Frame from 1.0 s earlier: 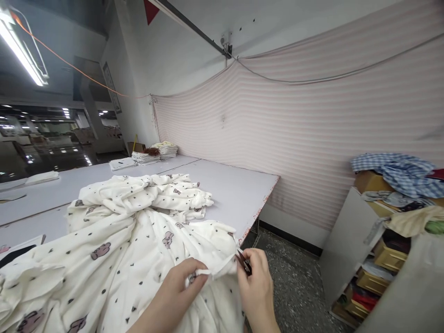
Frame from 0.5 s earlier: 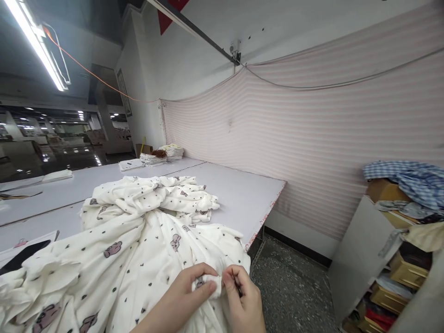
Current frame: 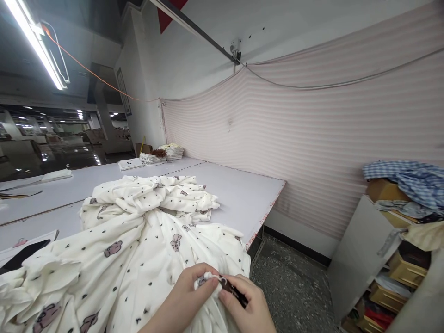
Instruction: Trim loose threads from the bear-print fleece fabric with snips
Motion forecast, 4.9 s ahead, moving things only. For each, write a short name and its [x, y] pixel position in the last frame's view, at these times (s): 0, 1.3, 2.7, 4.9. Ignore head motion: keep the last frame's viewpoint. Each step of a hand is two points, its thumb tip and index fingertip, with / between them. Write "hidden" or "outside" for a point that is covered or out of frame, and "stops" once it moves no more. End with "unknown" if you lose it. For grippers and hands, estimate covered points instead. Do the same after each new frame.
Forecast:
white bear-print fleece fabric: [149, 270] [150, 276] [136, 282] [145, 283]
black thread snips: [234, 291] hidden [218, 290] [251, 249]
left hand: [216, 275]/[219, 282] [206, 295]/[208, 303] [195, 295]/[195, 287] [103, 240]/[100, 239]

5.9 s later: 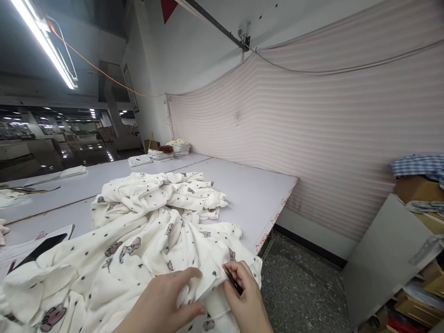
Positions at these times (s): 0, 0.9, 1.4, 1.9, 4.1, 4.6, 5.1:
white bear-print fleece fabric: [156, 270] [146, 271] [140, 275] [136, 278] [133, 276] [142, 276] [153, 272]
black thread snips: [233, 280] [214, 293] [218, 301] [209, 300] [214, 286] [257, 280] hidden
left hand: [197, 297]/[198, 283] [187, 306]/[187, 299] [180, 309]/[186, 310] [180, 305]/[185, 306] [169, 282]/[171, 279] unknown
right hand: [228, 280]/[222, 268] [204, 301]/[198, 284] [202, 316]/[201, 287] [207, 308]/[198, 289] [201, 283]/[200, 279] [248, 277]/[250, 273] unknown

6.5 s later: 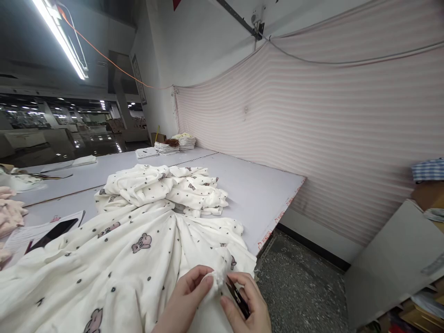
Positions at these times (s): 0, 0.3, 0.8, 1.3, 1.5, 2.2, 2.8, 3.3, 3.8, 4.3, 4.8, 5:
white bear-print fleece fabric: [149, 266] [150, 265] [147, 262] [158, 253] [159, 249] [160, 245] [164, 248] [160, 247] [154, 248] [151, 250] stops
black thread snips: [237, 296] [234, 284] [230, 288] [236, 274] [236, 277] [237, 275] [265, 269] [258, 281] [244, 277] [247, 280] [233, 292] [234, 293]
left hand: [215, 275]/[217, 280] [219, 285]/[220, 275] [218, 277]/[215, 281] [210, 250]/[209, 259] [218, 256]/[215, 263] [224, 259]/[220, 263] [164, 213]/[164, 215] [234, 267]/[239, 262] [201, 269]/[205, 276] [204, 283]/[206, 277] [201, 279]/[212, 285] [200, 278]/[211, 287]
right hand: [225, 291]/[226, 277] [226, 276]/[222, 275] [220, 286]/[217, 278] [233, 275]/[228, 275] [226, 275]/[223, 267] [229, 274]/[226, 266] [254, 262]/[256, 262] [247, 271]/[246, 263] [239, 273]/[237, 269] [237, 278]/[235, 277] [225, 296]/[219, 279] [226, 294]/[219, 283]

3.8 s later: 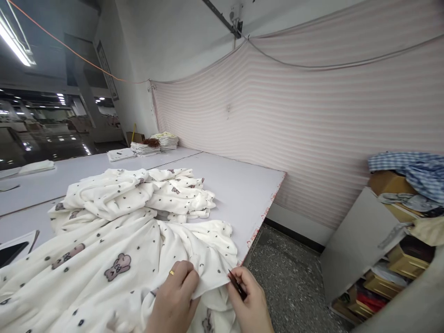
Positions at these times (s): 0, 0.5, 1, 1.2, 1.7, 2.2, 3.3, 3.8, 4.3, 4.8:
white bear-print fleece fabric: [132, 270] [127, 274] [124, 277] [123, 278] [121, 278] [116, 275] [124, 271] [138, 270] [126, 277] [109, 289]
black thread snips: [237, 284] [239, 288] [226, 305] [227, 305] [231, 304] [213, 294] [229, 282] [251, 287] [237, 332] [225, 330]
left hand: [190, 285]/[195, 292] [194, 301]/[196, 294] [191, 297]/[202, 303] [189, 297]/[202, 305] [189, 298]/[200, 308] [200, 279]/[197, 285] [198, 266]/[199, 274] [165, 247]/[166, 255] [196, 300]/[206, 293] [170, 308]/[168, 323]
right hand: [231, 281]/[228, 277] [230, 287]/[227, 286] [217, 311]/[210, 293] [218, 309]/[211, 297] [219, 305]/[214, 294] [208, 289]/[206, 281] [221, 279]/[218, 287] [244, 282]/[242, 286] [225, 330]/[228, 297] [216, 320]/[211, 318]

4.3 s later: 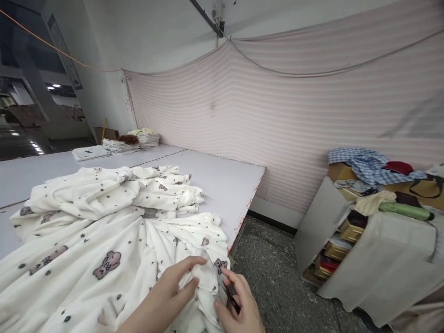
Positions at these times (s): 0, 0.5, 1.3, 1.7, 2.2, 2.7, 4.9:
white bear-print fleece fabric: [125, 268] [110, 280] [102, 288] [98, 290] [100, 285] [101, 280] [102, 312]
black thread snips: [232, 298] [223, 294] [219, 305] [209, 310] [203, 282] [202, 292] [225, 291]
left hand: [196, 276]/[204, 270] [172, 288]/[172, 299] [163, 314]/outside [166, 312]/[166, 327] [178, 291]/[185, 286] [179, 284]/[184, 276] [76, 295]/[68, 290]
right hand: [222, 299]/[222, 273] [215, 288]/[210, 289] [206, 303]/[207, 307] [190, 320]/[191, 291] [198, 281]/[193, 285] [190, 290]/[187, 281] [212, 291]/[211, 296]

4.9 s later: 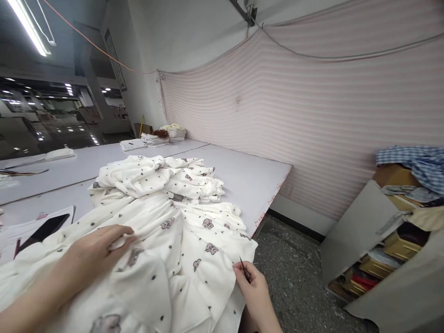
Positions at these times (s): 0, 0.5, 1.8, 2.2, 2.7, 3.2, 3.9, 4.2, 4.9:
white bear-print fleece fabric: [153, 259] [148, 259] [155, 248] [153, 251] [152, 249] [153, 247] [154, 242] [155, 243] [159, 242]
black thread snips: [245, 270] [249, 281] hidden [236, 286] [237, 285] [238, 270] [232, 270] [231, 268] [253, 257]
left hand: [138, 242]/[132, 238] [208, 276]/[210, 277] [206, 271]/[210, 272] [205, 276]/[211, 275] [210, 271]/[212, 275] [215, 259]/[217, 263] [214, 254]/[216, 259] [217, 257]/[219, 260] unknown

